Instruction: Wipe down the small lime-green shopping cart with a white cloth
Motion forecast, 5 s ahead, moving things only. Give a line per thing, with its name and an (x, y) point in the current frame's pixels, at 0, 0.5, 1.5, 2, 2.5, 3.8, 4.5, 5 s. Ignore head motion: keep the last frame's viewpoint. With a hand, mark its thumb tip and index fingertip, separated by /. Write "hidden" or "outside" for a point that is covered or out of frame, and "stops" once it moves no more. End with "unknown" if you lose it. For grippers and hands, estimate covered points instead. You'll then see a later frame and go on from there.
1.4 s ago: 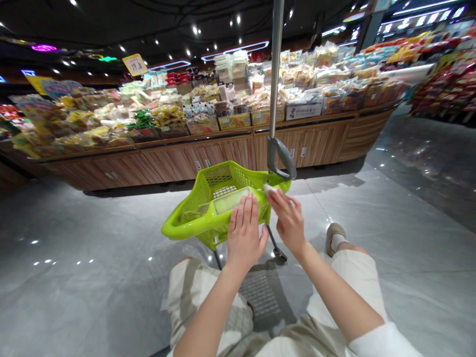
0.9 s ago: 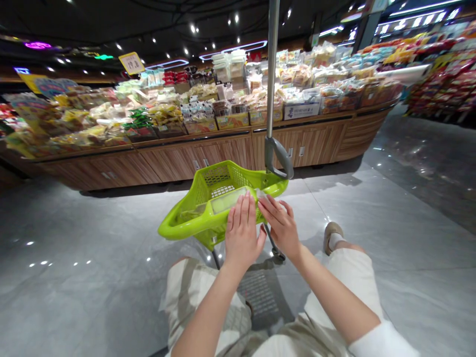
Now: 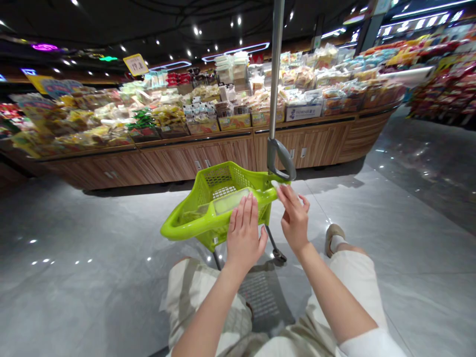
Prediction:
lime-green shopping cart: (225, 203) (224, 204) (222, 200) (234, 192) (256, 196) (253, 200) stops
small white cloth: (275, 185) (290, 185) (253, 201) (230, 211) (242, 203) (261, 209) (264, 207) (238, 209)
left hand: (262, 227)/(255, 198) (263, 226)/(255, 197) (240, 225)/(224, 201) (196, 205)/(196, 193) (177, 203)/(154, 191) (231, 226)/(231, 202) stops
right hand: (285, 212)/(273, 190) (293, 205)/(288, 185) (280, 204)/(266, 198) (245, 232)/(230, 213) (258, 219)/(243, 203) (271, 226)/(259, 206) (276, 225)/(262, 205) (247, 227)/(233, 206)

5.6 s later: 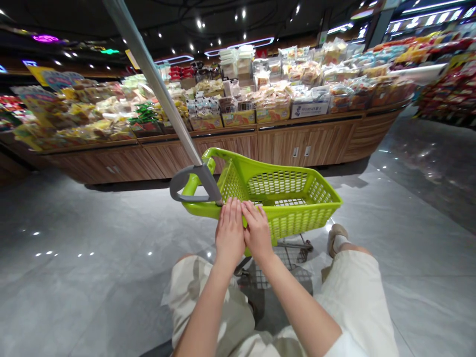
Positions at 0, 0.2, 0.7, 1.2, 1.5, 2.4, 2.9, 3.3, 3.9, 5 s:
small white cloth: (262, 207) (267, 207) (268, 208) (269, 208) (258, 206) (283, 207) (290, 207) (295, 208) (287, 209) (272, 208)
right hand: (253, 226)/(241, 204) (279, 226)/(265, 206) (253, 225)/(239, 204) (276, 224)/(264, 204) (271, 226)/(255, 205) (294, 227)/(280, 206) (258, 226)/(242, 206) (301, 225)/(289, 205) (297, 226)/(283, 205) (277, 216)/(270, 198)

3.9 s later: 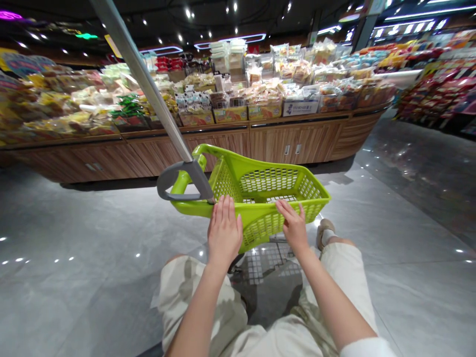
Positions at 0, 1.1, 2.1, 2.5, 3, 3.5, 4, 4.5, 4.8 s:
small white cloth: (279, 205) (264, 205) (258, 207) (266, 206) (241, 207) (287, 205) (254, 208) (256, 207) (257, 206)
right hand: (288, 222)/(274, 202) (269, 213)/(262, 194) (264, 217)/(254, 198) (276, 217)/(263, 200) (250, 218)/(239, 200) (293, 216)/(282, 198) (263, 219)/(249, 201) (263, 218)/(252, 199) (269, 220)/(253, 200)

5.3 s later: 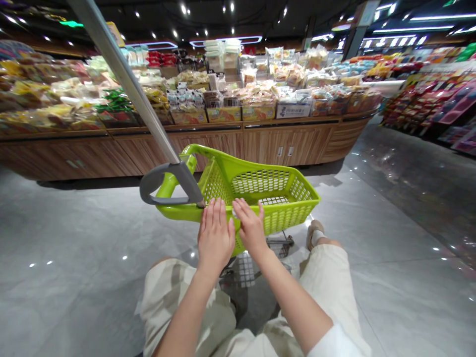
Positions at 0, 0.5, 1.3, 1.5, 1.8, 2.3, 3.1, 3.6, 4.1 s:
small white cloth: (235, 209) (282, 208) (277, 207) (231, 209) (255, 210) (235, 209) (230, 209) (273, 209) (262, 210)
right hand: (247, 221)/(235, 202) (287, 220)/(277, 201) (282, 221)/(271, 201) (244, 223)/(232, 203) (267, 222)/(252, 202) (249, 223)/(234, 203) (244, 224)/(230, 204) (277, 221)/(267, 201) (273, 224)/(259, 203)

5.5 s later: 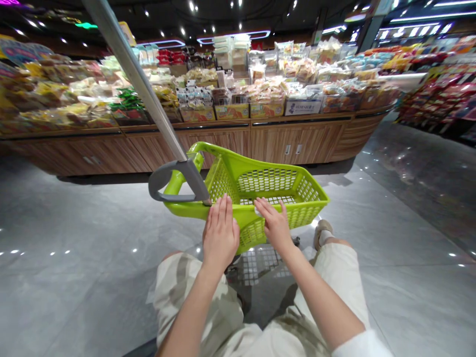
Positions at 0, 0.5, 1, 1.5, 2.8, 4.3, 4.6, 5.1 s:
small white cloth: (257, 208) (240, 208) (289, 205) (252, 207) (240, 205) hidden (288, 207) (249, 207)
right hand: (270, 222)/(253, 201) (254, 221)/(240, 200) (297, 219)/(285, 199) (264, 219)/(248, 200) (252, 218)/(236, 200) (252, 218)/(236, 200) (295, 215)/(282, 198) (260, 217)/(244, 200)

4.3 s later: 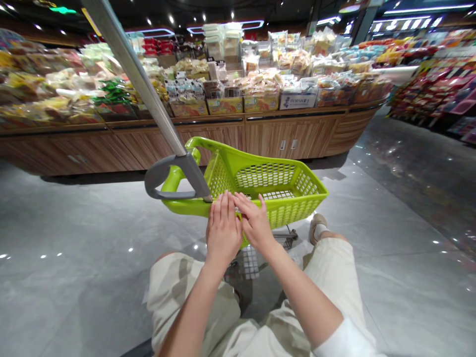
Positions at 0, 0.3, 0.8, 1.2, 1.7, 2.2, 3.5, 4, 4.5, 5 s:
small white cloth: hidden (284, 203) (245, 204) (281, 200) (286, 203) (259, 206) (250, 206) (239, 204) (286, 203) (275, 205)
right hand: (247, 215)/(231, 197) (292, 211)/(279, 194) (256, 214)/(239, 197) (283, 209)/(271, 194) (292, 211)/(279, 194) (271, 215)/(254, 198) (261, 219)/(246, 197) (253, 220)/(239, 198) (290, 215)/(279, 194) (286, 217)/(271, 197)

